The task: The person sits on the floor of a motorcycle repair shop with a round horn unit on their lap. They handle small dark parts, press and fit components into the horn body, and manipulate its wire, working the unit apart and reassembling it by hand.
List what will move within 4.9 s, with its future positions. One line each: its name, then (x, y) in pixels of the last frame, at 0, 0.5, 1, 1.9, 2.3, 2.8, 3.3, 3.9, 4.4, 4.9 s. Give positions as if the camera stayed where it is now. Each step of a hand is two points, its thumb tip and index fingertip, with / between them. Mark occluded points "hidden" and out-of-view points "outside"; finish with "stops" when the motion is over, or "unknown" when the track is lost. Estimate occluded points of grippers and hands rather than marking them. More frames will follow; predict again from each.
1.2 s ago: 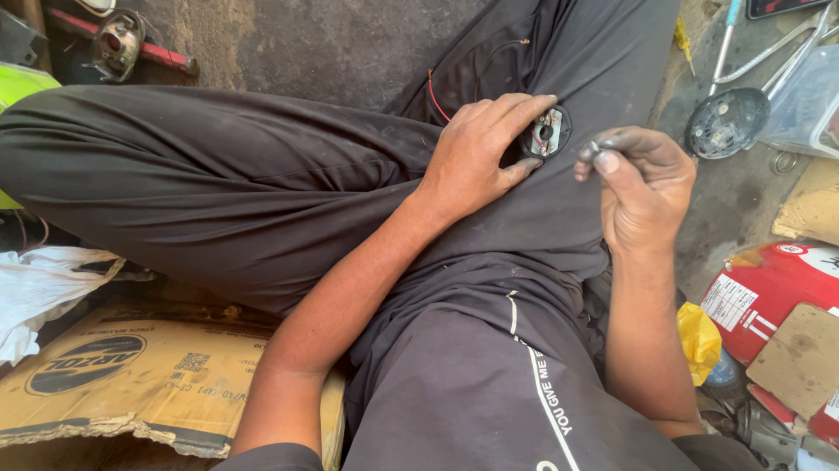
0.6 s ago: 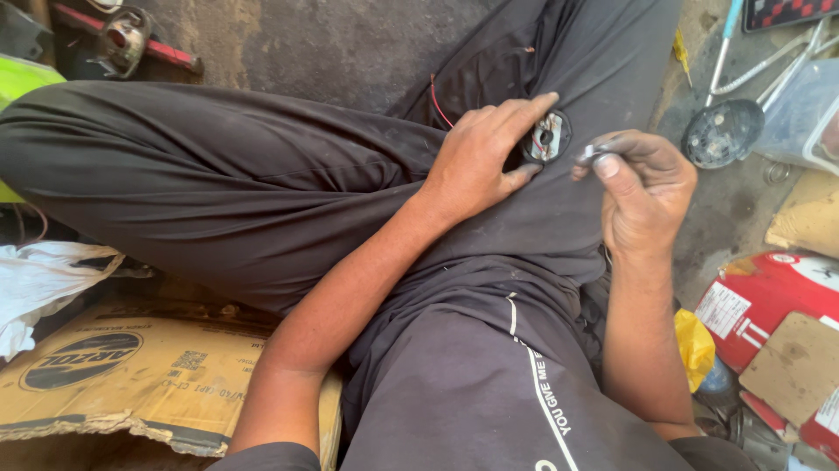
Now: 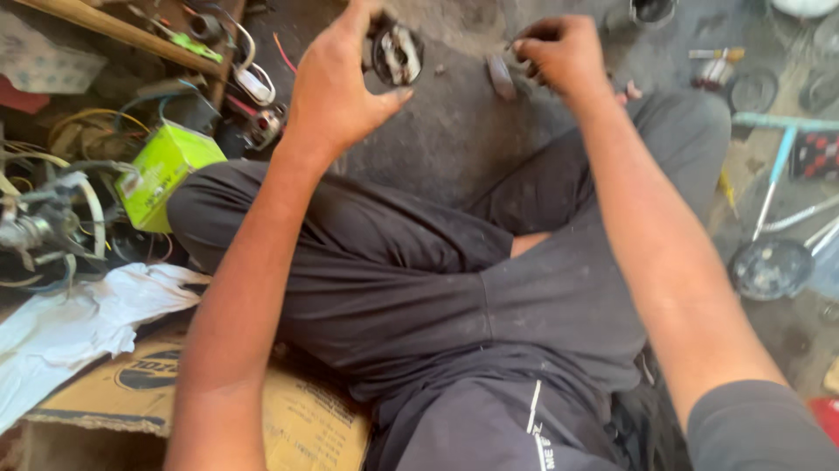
round horn unit with red wire: (396, 56) (441, 91) (440, 106) (414, 95) (412, 91) stops
small dark metal part: (513, 48) outside hidden hidden (674, 106) (669, 243) (662, 275) hidden hidden hidden
left hand: (410, 94)/(388, 26) (447, 118)/(435, 60) (443, 130)/(437, 70) (416, 116)/(409, 68) (441, 110)/(438, 50) (638, 245)/(646, 231) (645, 275)/(642, 266) (619, 260)/(611, 258) (614, 252)/(609, 249) (602, 225)/(606, 230)
right hand: (513, 37)/(512, 37) outside unknown

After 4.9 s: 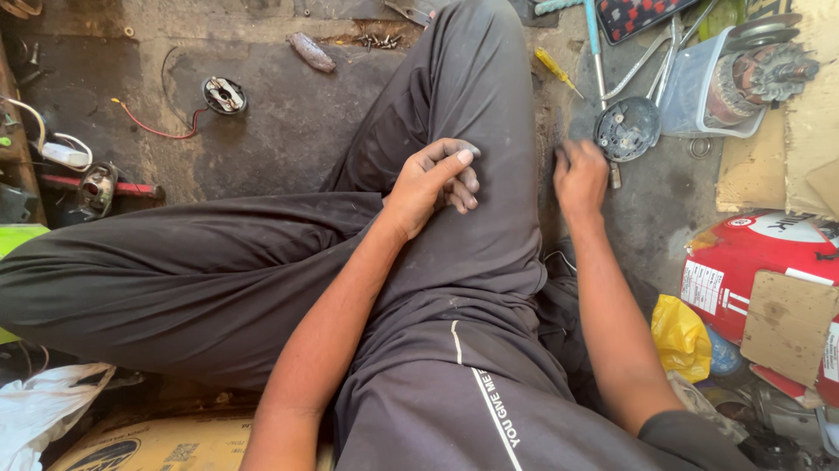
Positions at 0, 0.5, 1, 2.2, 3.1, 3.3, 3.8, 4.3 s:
oblong grey stone: (312, 52) (312, 52) (312, 52) (312, 52) (303, 101) (294, 97) (298, 97) (304, 96)
left hand: (464, 152)/(474, 156) (332, 159)/(321, 142) (330, 182)/(305, 163) (325, 84)/(303, 47) (324, 108)/(305, 66) (321, 108)/(303, 65) (320, 114)/(305, 69) (324, 108)/(307, 69)
right hand: (560, 148)/(563, 140) (562, 196)/(559, 182) (565, 140)/(565, 131) (355, 43)/(357, 38) (312, 100)/(307, 94) (307, 100)/(302, 89) (312, 103)/(306, 94) (312, 100)/(305, 87)

